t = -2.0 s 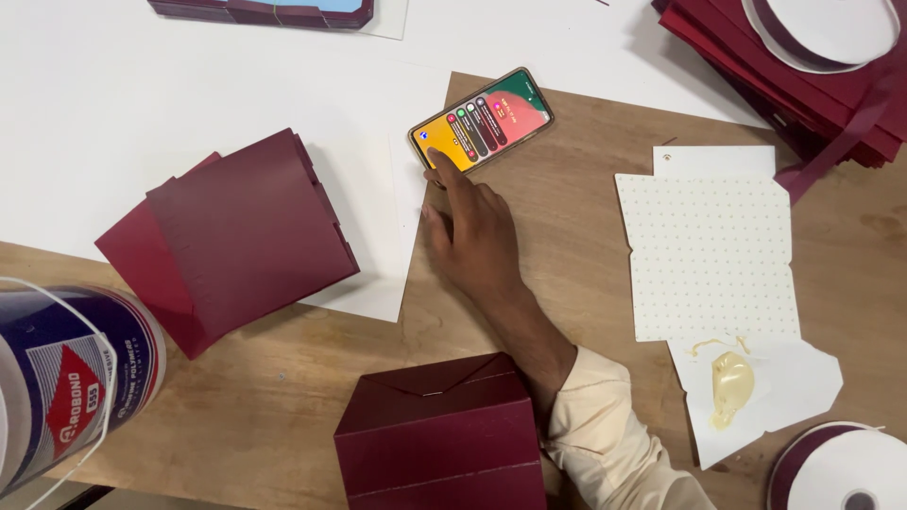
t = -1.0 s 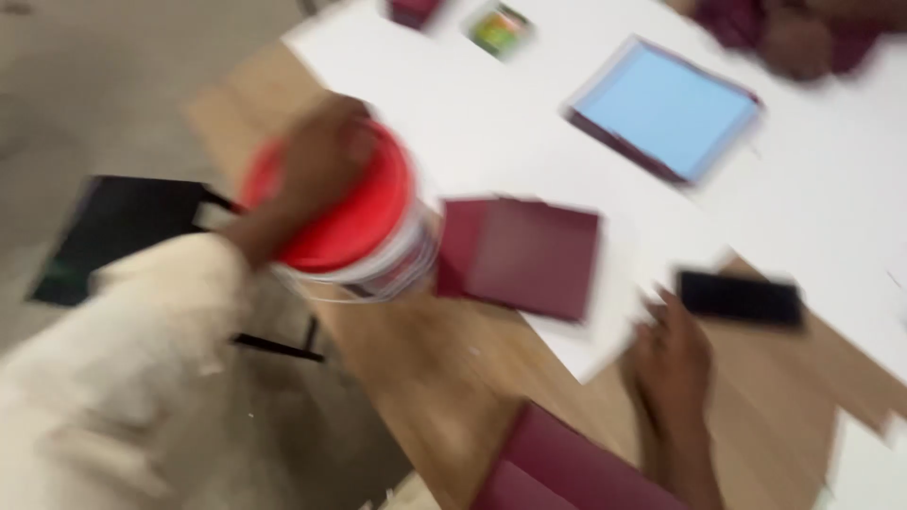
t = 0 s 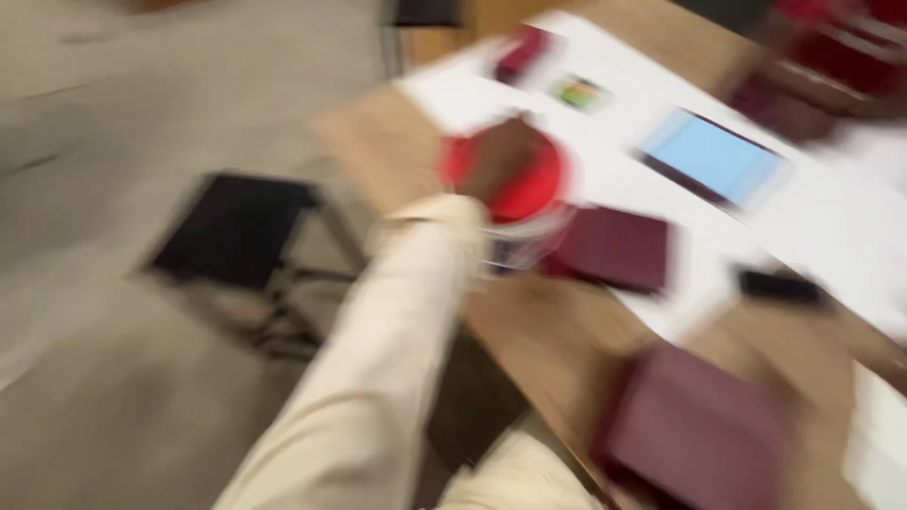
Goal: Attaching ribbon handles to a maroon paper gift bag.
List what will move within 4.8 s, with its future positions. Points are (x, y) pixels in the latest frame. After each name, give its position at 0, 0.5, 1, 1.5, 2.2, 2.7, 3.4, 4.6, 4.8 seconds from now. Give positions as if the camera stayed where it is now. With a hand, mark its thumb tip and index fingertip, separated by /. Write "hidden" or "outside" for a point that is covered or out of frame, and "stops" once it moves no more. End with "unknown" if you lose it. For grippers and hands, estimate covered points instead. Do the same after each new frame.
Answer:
maroon paper gift bag: (694, 432) (694, 432) (694, 432) (710, 384) (679, 361) (680, 359) (701, 397) (683, 368) (679, 365)
maroon ribbon handle: hidden (670, 490) (670, 490) (670, 490) (662, 478) (659, 480) (646, 492) (641, 499) (641, 502)
left hand: (529, 142)/(523, 131) (555, 136)/(551, 102) (575, 289)/(566, 278) (651, 472)/(652, 449) (648, 431)/(644, 426) (646, 428)/(642, 421) (647, 463)/(649, 467) (658, 428)/(651, 422) (656, 429)/(647, 421)
right hand: (781, 308)/(774, 279) outside outside outside (668, 478)/(728, 459) (666, 484)/(704, 476) outside (663, 496)/(688, 475) (666, 496)/(690, 474)

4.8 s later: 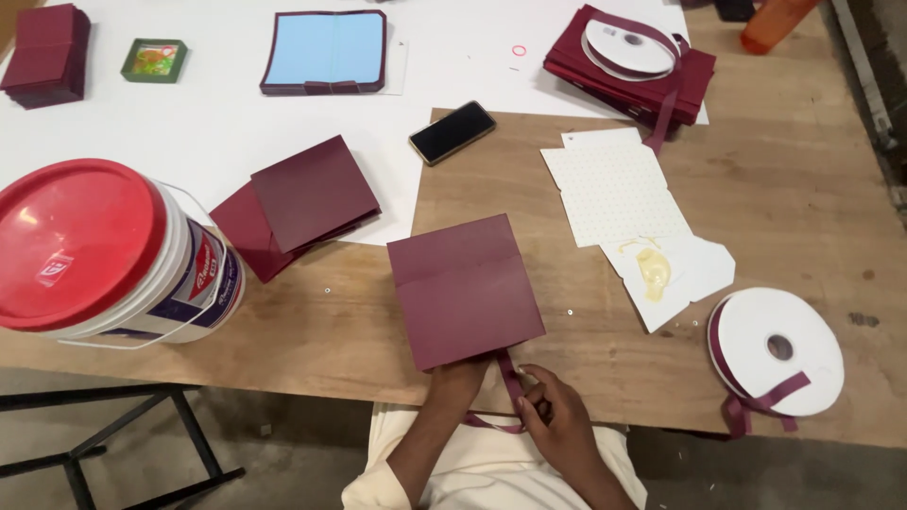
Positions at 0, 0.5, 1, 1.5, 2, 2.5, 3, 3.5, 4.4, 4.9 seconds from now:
maroon paper gift bag: (465, 292) (466, 290) (474, 285) (479, 283) (481, 286) (487, 268) (480, 270) (477, 273) (462, 294) (489, 283)
maroon ribbon handle: (510, 422) (534, 398) (544, 403) (528, 404) (517, 415) (510, 413) (518, 409) (521, 408) (515, 428) (498, 433)
left hand: (493, 349)/(486, 347) (493, 352)/(487, 348) (487, 348)/(485, 346) (490, 344)/(486, 344) (489, 346)/(485, 345) (496, 340)/(491, 334) (500, 340)/(496, 334) (501, 342)/(496, 339) (503, 348)/(503, 338) (495, 346)/(495, 340)
right hand: (520, 402)/(522, 370) (530, 402)/(534, 361) (525, 408)/(526, 364) (520, 414)/(512, 371) (537, 402)/(554, 358) (548, 336)/(598, 297) (541, 336)/(591, 299) (509, 375)/(567, 319) outside/(609, 54) (519, 390)/(511, 373)

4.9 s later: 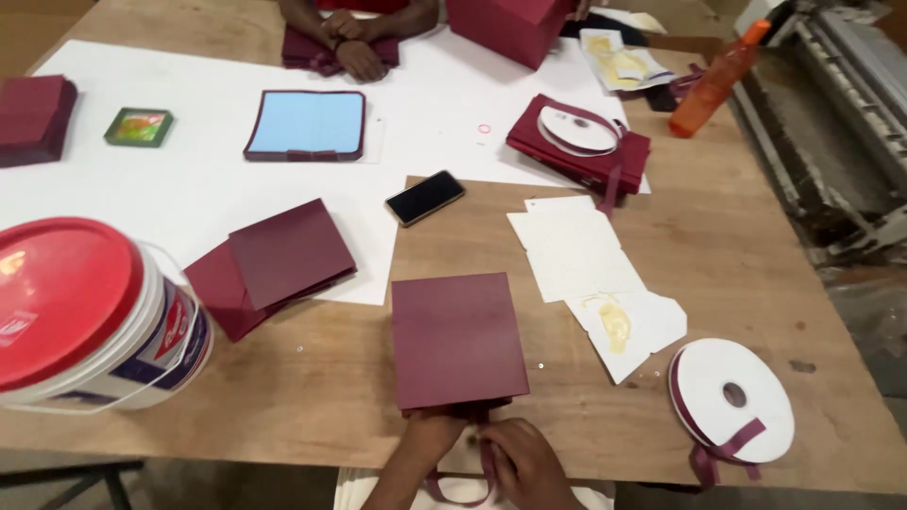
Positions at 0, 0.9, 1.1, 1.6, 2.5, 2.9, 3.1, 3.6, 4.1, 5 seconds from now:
maroon paper gift bag: (458, 341) (451, 344) (457, 340) (456, 342) (457, 337) (451, 326) (448, 323) (450, 321) (444, 321) (454, 336)
maroon ribbon handle: (475, 496) (473, 503) (468, 498) (472, 502) (472, 493) (471, 488) (474, 486) (481, 473) (481, 475) (478, 493)
right hand: (492, 453)/(483, 434) (497, 423)/(494, 388) (496, 417)/(496, 393) (502, 421)/(498, 388) (495, 411)/(511, 377) (486, 416)/(517, 366) (487, 414)/(516, 361) (494, 406)/(518, 356) (498, 407)/(513, 360) (502, 401)/(506, 371)

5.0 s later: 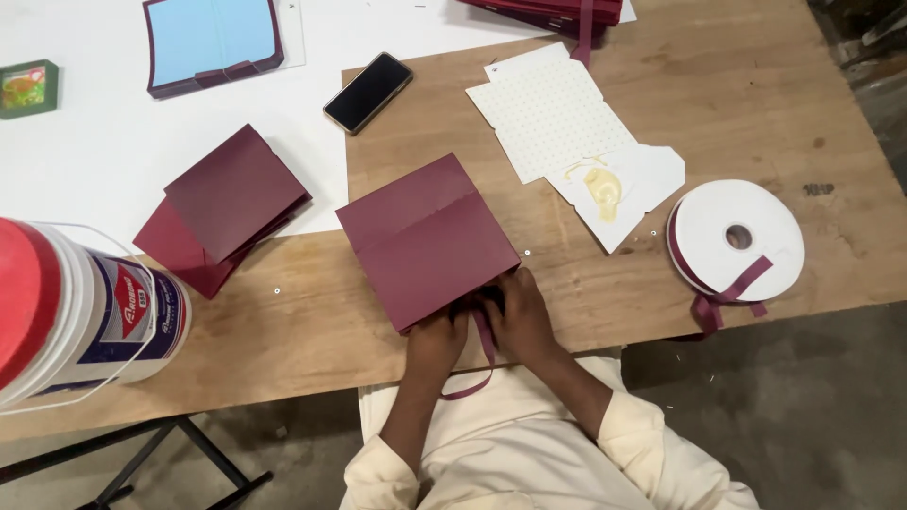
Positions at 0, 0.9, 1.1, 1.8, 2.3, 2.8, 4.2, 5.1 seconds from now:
maroon paper gift bag: (428, 242) (421, 241) (420, 245) (421, 242) (424, 240) (434, 233) (450, 247) (445, 238)
left hand: (465, 306)/(458, 297) (468, 310)/(455, 310) (466, 311)/(456, 305) (467, 310)/(455, 310) (465, 308)/(457, 303) (458, 310)/(454, 306) (477, 316)/(464, 318) (474, 312)/(462, 313)
right hand: (488, 298)/(487, 268) (594, 232)/(623, 191) (590, 230)/(614, 191) (596, 234)/(615, 204) (614, 265)/(616, 250) (477, 316)/(474, 285) (498, 305)/(505, 295) (492, 311)/(499, 286)

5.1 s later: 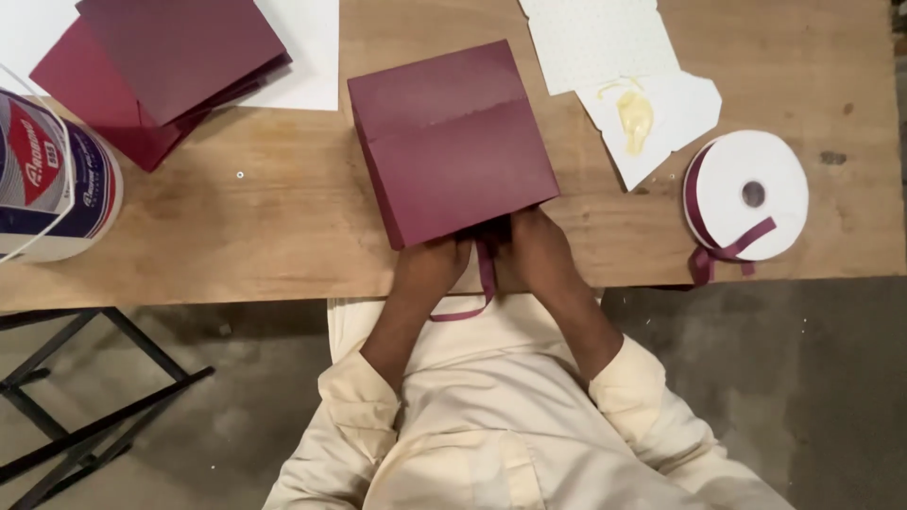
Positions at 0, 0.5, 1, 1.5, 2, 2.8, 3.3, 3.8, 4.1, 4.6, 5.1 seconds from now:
maroon paper gift bag: (452, 144) (461, 144) (458, 141) (464, 149) (451, 150) (436, 153) (426, 128) stops
maroon ribbon handle: (476, 310) (468, 312) (469, 309) (471, 311) (471, 316) (469, 315) (442, 316) stops
left hand: (471, 233)/(457, 233) (466, 235)/(460, 232) (468, 234)/(463, 228) (469, 237)/(462, 237) (466, 229)/(460, 223) (460, 248)/(459, 242) (416, 293)/(422, 272) (419, 279)/(417, 259) (426, 287)/(424, 266) (413, 266)/(401, 233) (413, 259)/(398, 226)
right hand: (492, 235)/(504, 209) (486, 238)/(494, 214) (489, 238)/(493, 217) (492, 239)/(499, 215) (490, 241)/(497, 211) (488, 253)/(497, 205) (451, 236)/(459, 204) (403, 233)/(422, 195) (407, 225)/(425, 188) (407, 221)/(420, 191) (408, 217)/(416, 200)

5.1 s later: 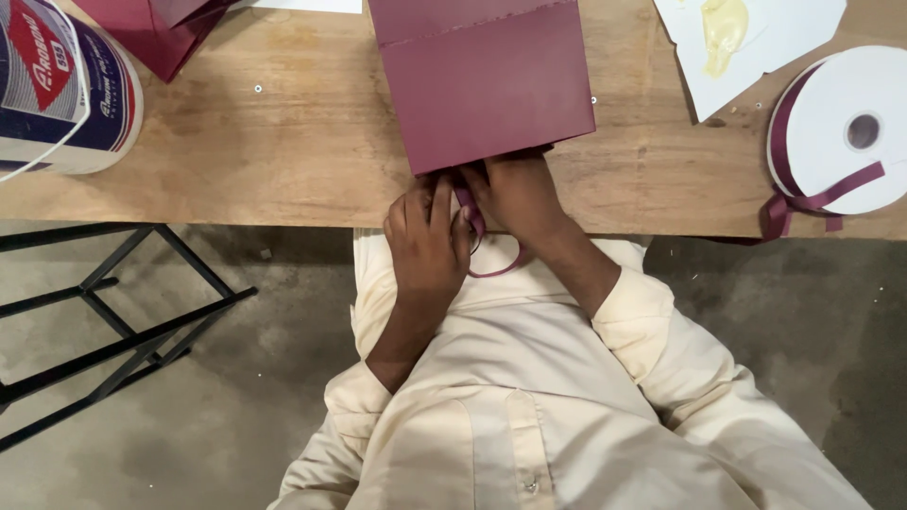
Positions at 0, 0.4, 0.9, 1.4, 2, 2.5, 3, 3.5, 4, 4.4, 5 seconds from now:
maroon paper gift bag: (485, 71) (493, 54) (483, 50) (479, 49) (479, 53) (484, 60) (511, 66) (521, 63) (510, 60) (504, 62) (500, 64)
left hand: (464, 214)/(450, 177) (439, 183)/(431, 163) (437, 181)/(427, 180) (448, 183)/(430, 182) (450, 186)/(428, 188) (440, 180)/(429, 185) (465, 192)/(451, 194) (452, 196)/(441, 202) (453, 191)/(438, 191) stops
right hand: (461, 167)/(471, 148) (457, 166)/(477, 145) (452, 165)/(478, 133) (456, 163)/(477, 139) (457, 164)/(477, 143) (458, 167)/(478, 142) (483, 176)/(498, 152) (489, 182)/(509, 164) (474, 182)/(496, 139) (471, 179)/(497, 143) (466, 179)/(498, 144)

